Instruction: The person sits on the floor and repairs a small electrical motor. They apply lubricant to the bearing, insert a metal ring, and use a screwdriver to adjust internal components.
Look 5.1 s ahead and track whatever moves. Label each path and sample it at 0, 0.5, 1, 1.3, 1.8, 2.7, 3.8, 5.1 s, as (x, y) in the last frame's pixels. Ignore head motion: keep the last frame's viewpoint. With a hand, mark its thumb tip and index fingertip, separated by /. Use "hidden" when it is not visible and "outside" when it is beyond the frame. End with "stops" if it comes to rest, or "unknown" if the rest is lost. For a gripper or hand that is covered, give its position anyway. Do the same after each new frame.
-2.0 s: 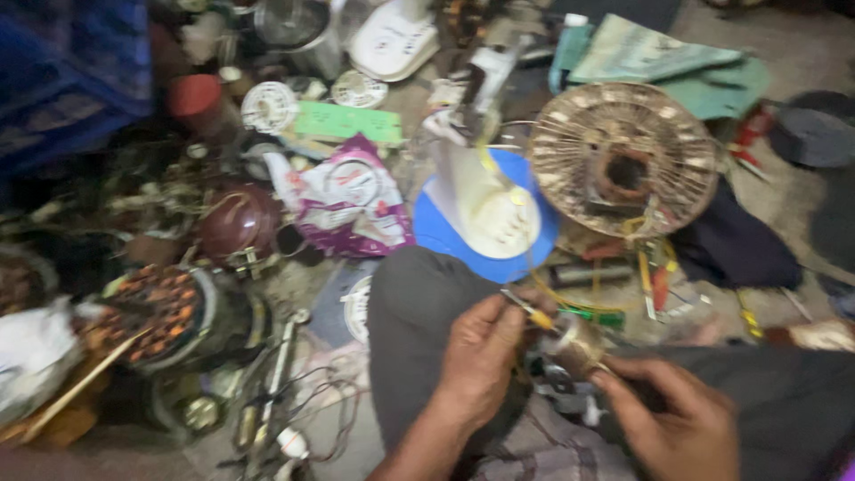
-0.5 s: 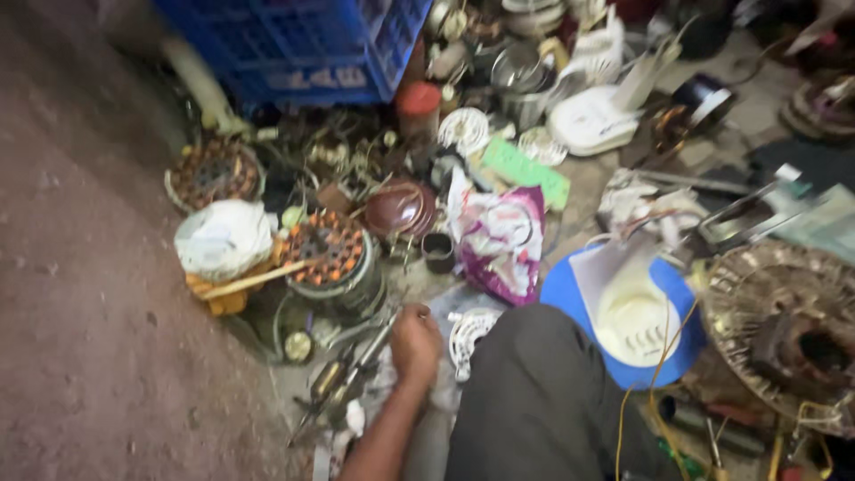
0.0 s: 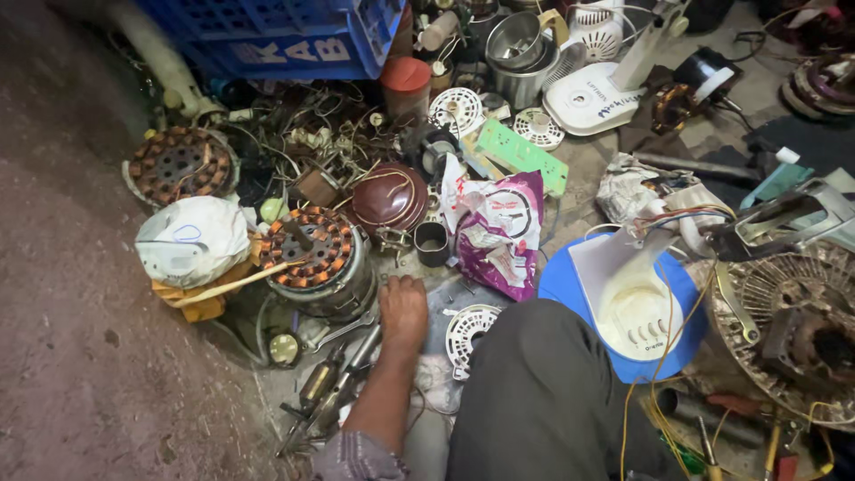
square stator with copper windings: (816, 347) (816, 347) (816, 347) (816, 347) (816, 347) (816, 347) (816, 347) outside
round silver motor end cover: outside outside outside outside outside outside outside (790, 410)
left hand: (416, 293)/(418, 287) (436, 287)/(437, 278) (578, 378)/(585, 358) (694, 467)/(700, 451) outside/(747, 456) (684, 296)/(687, 270) (618, 478)/(612, 452) (776, 439)/(818, 431)

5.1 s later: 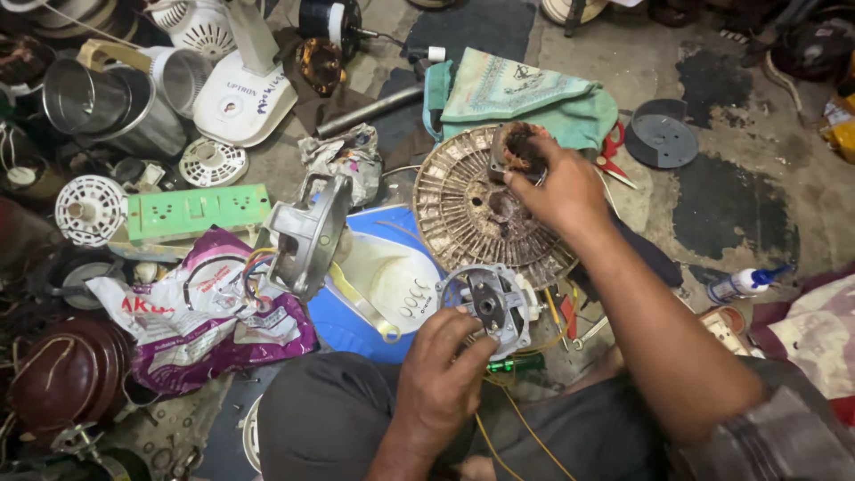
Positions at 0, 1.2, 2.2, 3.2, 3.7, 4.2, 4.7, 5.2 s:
round silver motor end cover: (486, 309) (514, 306) (451, 245) (450, 243) (451, 248) (455, 252) (478, 251) (477, 255)
yellow-handled screwdriver: (649, 318) (649, 318) hidden (592, 231) (498, 283) (501, 282) (510, 291) (514, 275)
left hand: (481, 358)/(488, 340) (478, 290)/(502, 275) (412, 228)/(431, 212) (414, 231)/(437, 206) (419, 238)/(431, 209) (427, 241)/(436, 209) (464, 254)/(458, 212) (463, 254)/(456, 215)
right hand: (513, 174)/(533, 142) (633, 319)/(612, 292) (610, 333)/(619, 325) (615, 254)/(615, 225) (508, 296)/(511, 274) (507, 290)/(515, 282) (509, 297)/(506, 292) (512, 289)/(508, 284)

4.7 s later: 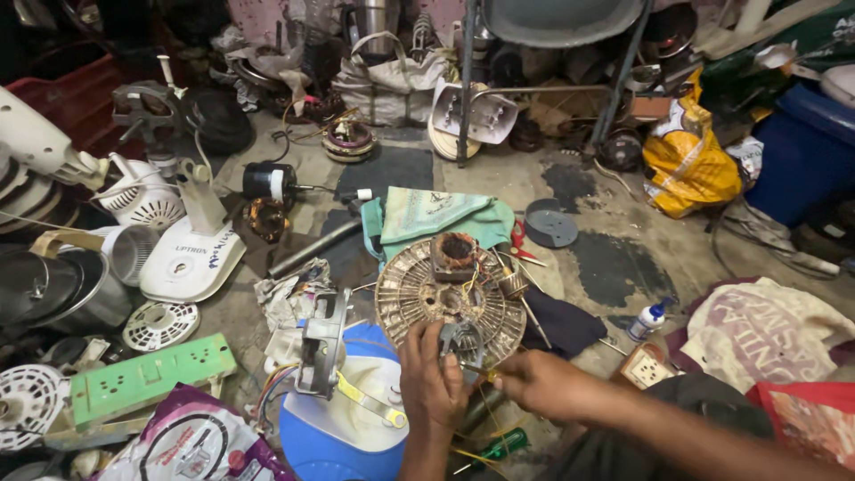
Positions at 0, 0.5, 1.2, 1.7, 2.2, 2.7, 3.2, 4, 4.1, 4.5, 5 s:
yellow-handled screwdriver: (494, 378) (494, 363) (486, 359) (480, 356) (482, 353) (485, 350) (492, 357) hidden hidden hidden hidden
right hand: (496, 383)/(491, 381) (496, 376)/(491, 373) (506, 381)/(491, 365) (481, 360)/(467, 345) (483, 352)/(474, 361) (488, 346)/(483, 361) (489, 346)/(483, 364) (474, 354)/(474, 345) (476, 359)/(466, 344) (474, 357)/(475, 342) (479, 356)/(480, 342)

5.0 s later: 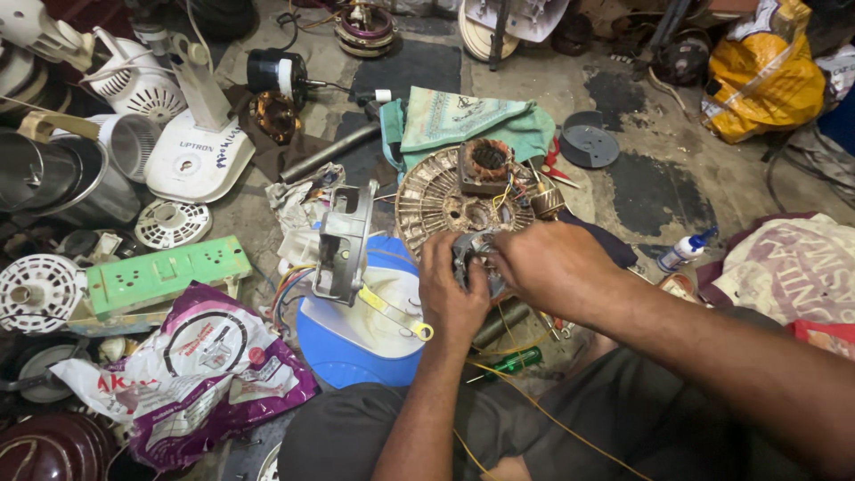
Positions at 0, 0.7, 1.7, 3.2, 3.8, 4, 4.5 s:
round silver motor end cover: (478, 265) (478, 267) (474, 266) (474, 259) (433, 248) (439, 250) (451, 253)
yellow-handled screwdriver: hidden (475, 257) (470, 256) (582, 213) (556, 228) stops
left hand: (474, 261)/(457, 231) (453, 248)/(460, 233) (438, 248)/(456, 232) (430, 244)/(457, 237) (385, 242)/(412, 231) (395, 241)/(419, 231) (411, 239)/(432, 227)
right hand: (506, 266)/(508, 251) (486, 264)/(467, 243) (480, 264)/(464, 242) (547, 216)/(550, 221) (541, 237)/(537, 227) (526, 242)/(525, 230) (512, 248)/(524, 233)

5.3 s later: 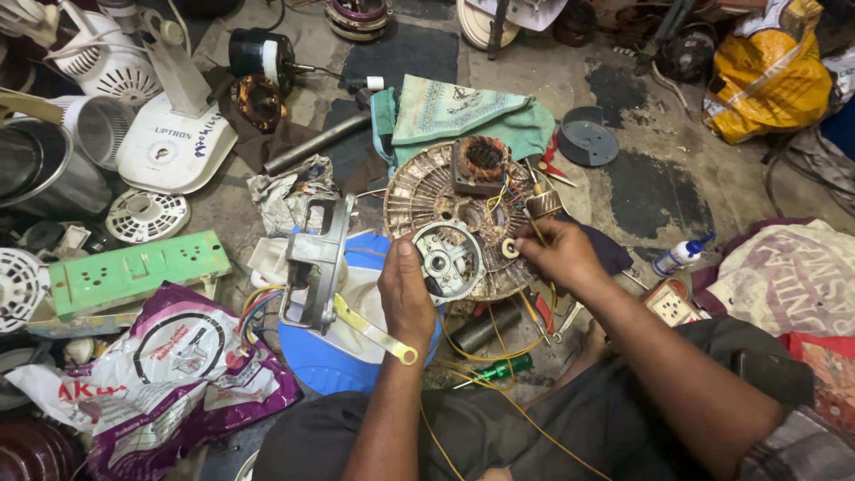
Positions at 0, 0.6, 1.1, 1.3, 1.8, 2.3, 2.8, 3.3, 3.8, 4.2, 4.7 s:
round silver motor end cover: (445, 262) (447, 262) (445, 262) (443, 263) (445, 264) (446, 266) (460, 269) stops
yellow-handled screwdriver: (540, 235) (528, 233) (538, 223) (544, 225) (550, 229) (557, 234) hidden hidden hidden hidden hidden
small cream ring washer: (510, 247) (505, 249) (524, 245) (530, 241) (524, 252) (531, 254) (451, 269) stops
left hand: (402, 244)/(426, 234) (406, 245)/(427, 233) (403, 244)/(425, 234) (402, 244)/(426, 236) (403, 246)/(425, 236) (408, 246)/(427, 237) (422, 251)/(434, 236) (418, 250)/(434, 236) (414, 251)/(433, 236) (450, 272)/(440, 237) (447, 274)/(440, 236)
right hand: (521, 243)/(520, 240) (510, 246)/(518, 240) (531, 242)/(535, 239) (531, 241)/(529, 233) (532, 248)/(533, 243) (535, 249)/(532, 243) (454, 268)/(455, 254) (458, 270)/(459, 257) (462, 265)/(468, 243) (465, 265)/(471, 247) (464, 270)/(463, 257)

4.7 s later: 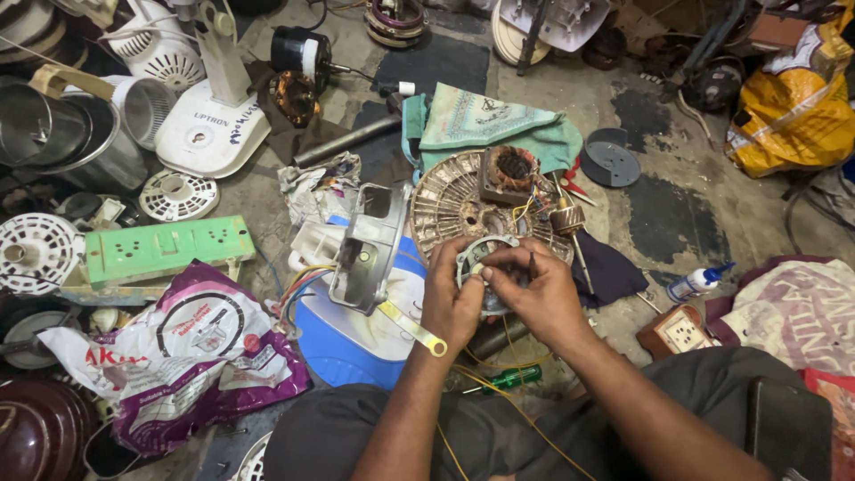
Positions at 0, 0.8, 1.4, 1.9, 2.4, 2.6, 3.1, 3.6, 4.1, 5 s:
small cream ring washer: (478, 271) (482, 273) (480, 272) (477, 286) (489, 280) (491, 277) (483, 286) stops
white lubricant bottle with blue nozzle: (695, 283) (695, 283) (695, 283) (695, 283) (713, 278) (736, 244) (586, 276) (571, 287) stops
left hand: (473, 277)/(469, 240) (484, 283)/(476, 244) (474, 271)/(473, 244) (433, 260)/(457, 246) (452, 255)/(474, 249) (456, 250)/(474, 247) (449, 260)/(467, 257) (450, 259)/(468, 270) stops
right hand: (490, 275)/(490, 263) (491, 283)/(492, 270) (530, 295)/(531, 285) (782, 286)/(797, 263) (697, 293)/(700, 294) (708, 262)/(705, 265) (588, 300)/(587, 257) (569, 305)/(580, 267) (581, 308)/(591, 271) (574, 307)/(588, 265)

